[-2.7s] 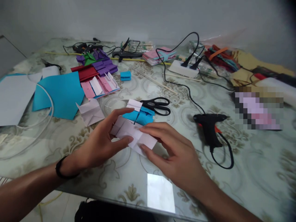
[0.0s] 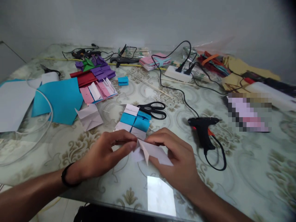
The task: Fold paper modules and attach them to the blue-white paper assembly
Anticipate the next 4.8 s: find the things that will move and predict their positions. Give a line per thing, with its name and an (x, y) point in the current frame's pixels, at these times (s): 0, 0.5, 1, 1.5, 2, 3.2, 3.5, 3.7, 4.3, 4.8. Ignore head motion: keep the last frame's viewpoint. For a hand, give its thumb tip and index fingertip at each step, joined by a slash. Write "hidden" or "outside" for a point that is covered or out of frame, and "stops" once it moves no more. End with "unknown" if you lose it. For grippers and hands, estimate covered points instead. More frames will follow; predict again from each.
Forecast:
white folded paper module: (149, 152) (150, 172) (150, 174) (144, 164) (140, 147) (143, 151) (150, 156) (151, 162) (156, 177) (148, 171)
left hand: (135, 144)/(140, 144) (134, 152)/(143, 154) (142, 161)/(144, 160) (138, 150)/(137, 153) (141, 151)/(137, 151) (137, 158)/(145, 137) (141, 184)/(147, 139) (135, 157)/(143, 143) (144, 165)/(147, 159) (143, 160)/(144, 160)
right hand: (148, 146)/(145, 145) (137, 155)/(140, 150) (137, 158)/(140, 157) (143, 154)/(140, 149) (139, 144)/(145, 131) (148, 148)/(143, 132) (151, 145)/(148, 139) (149, 146)/(145, 145) (144, 159)/(138, 156) (141, 153)/(142, 157)

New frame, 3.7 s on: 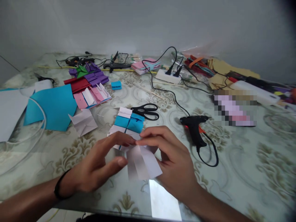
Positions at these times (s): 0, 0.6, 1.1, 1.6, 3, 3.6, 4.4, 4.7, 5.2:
white folded paper module: (142, 162) (147, 176) (140, 171) (134, 172) (128, 151) (129, 153) (130, 146) stops
left hand: (126, 158)/(135, 144) (136, 166)/(139, 160) (135, 161)/(137, 161) (132, 155)/(130, 161) (126, 144)/(125, 147) (125, 143)/(126, 149) (124, 143)/(121, 148) (125, 148)/(122, 149) (123, 141)/(115, 152)
right hand: (141, 146)/(136, 146) (136, 160)/(129, 157) (133, 154)/(134, 158) (132, 154)/(130, 156) (132, 145)/(137, 152) (133, 143)/(134, 149) (133, 144)/(136, 150) (132, 146)/(135, 153) (135, 141)/(140, 153)

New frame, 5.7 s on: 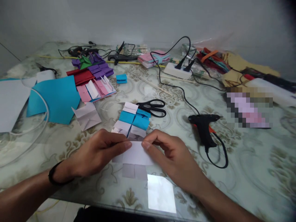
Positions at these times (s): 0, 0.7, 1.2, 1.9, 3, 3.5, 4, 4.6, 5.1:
white folded paper module: (135, 154) (135, 153) (133, 149) (135, 163) (137, 150) (140, 164) (150, 157) (137, 142) (133, 140)
left hand: (132, 142)/(117, 159) (133, 145)/(133, 148) (130, 141)/(131, 145) (135, 153)/(138, 158) (133, 143)/(134, 147) (135, 150)/(133, 157) (131, 152)/(123, 163) (132, 144)/(126, 145) (131, 143)/(125, 140)
right hand: (142, 141)/(141, 149) (140, 143)/(141, 150) (144, 142)/(145, 143) (142, 153)/(145, 158) (143, 143)/(150, 152) (139, 148)/(142, 155) (148, 139)/(150, 145) (139, 144)/(138, 138) (139, 157)/(136, 131)

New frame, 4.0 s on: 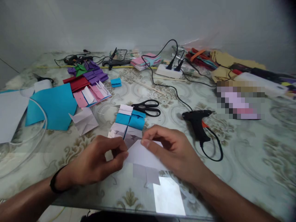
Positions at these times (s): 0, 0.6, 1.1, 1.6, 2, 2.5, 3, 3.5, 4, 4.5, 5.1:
white folded paper module: (144, 157) (132, 143) (129, 142) (130, 145) (128, 149) (130, 152) (132, 152) (128, 152) (130, 148) (132, 144) (130, 147)
left hand: (126, 153)/(120, 165) (127, 146)/(123, 147) (126, 144)/(122, 142) (131, 150)/(122, 153) (128, 149)/(123, 152) (127, 147)/(127, 153) (129, 148)/(123, 162) (128, 147)/(133, 147) (124, 153)/(136, 149) (129, 144)/(129, 137) (128, 148)/(130, 149)
right hand: (141, 140)/(143, 145) (134, 145)/(133, 139) (135, 157)/(130, 133) (131, 155)/(136, 155) (133, 153)/(130, 153) (132, 149)/(139, 155) (133, 146)/(145, 157) (134, 149)/(138, 154) (137, 141)/(136, 143) (134, 143)/(138, 150) (135, 145)/(137, 150)

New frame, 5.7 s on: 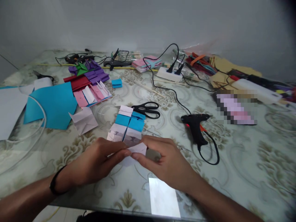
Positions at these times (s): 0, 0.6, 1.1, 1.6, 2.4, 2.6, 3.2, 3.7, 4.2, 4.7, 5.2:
white folded paper module: (137, 149) (128, 150) (127, 146) (128, 147) (129, 151) (129, 155) (130, 162) (131, 156) (131, 156) (132, 162) (133, 164)
left hand: (128, 150)/(125, 162) (131, 158)/(130, 159) (130, 152)/(132, 152) (112, 137)/(112, 141) (124, 146)/(128, 139) (124, 146)/(129, 144) (121, 151)/(131, 157) (126, 152)/(126, 149) (128, 149)/(129, 153) (128, 149)/(129, 160) (129, 154)/(128, 162)
right hand: (132, 151)/(138, 158) (131, 148)/(136, 157) (132, 147)/(133, 151) (147, 148)/(135, 154) (133, 143)/(130, 144) (134, 144)/(130, 143) (143, 147)/(133, 152) (137, 149)/(134, 149) (132, 147)/(133, 153) (133, 147)/(133, 153) (132, 145)/(137, 158)

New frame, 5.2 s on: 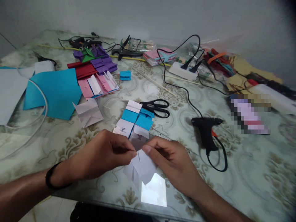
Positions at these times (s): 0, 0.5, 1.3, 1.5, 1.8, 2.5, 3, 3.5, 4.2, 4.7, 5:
white folded paper module: (141, 165) (141, 164) (139, 162) (141, 164) (141, 160) (142, 156) (139, 156) (137, 145) (133, 166) (137, 157) (137, 155)
left hand: (137, 154)/(134, 161) (139, 151)/(138, 161) (135, 155)/(134, 159) (137, 153)/(133, 160) (137, 150)/(134, 158) (136, 151)/(137, 138) (136, 148)/(130, 155) (133, 137)/(124, 145) (137, 160)/(145, 150) (136, 152)/(138, 151) (137, 157)/(138, 156)
right hand: (142, 146)/(145, 159) (143, 146)/(145, 159) (137, 150)/(139, 155) (139, 147)/(141, 155) (138, 146)/(141, 156) (138, 151)/(143, 161) (138, 148)/(145, 163) (150, 142)/(138, 135) (142, 186)/(142, 185) (137, 160)/(140, 144) (136, 160)/(137, 141)

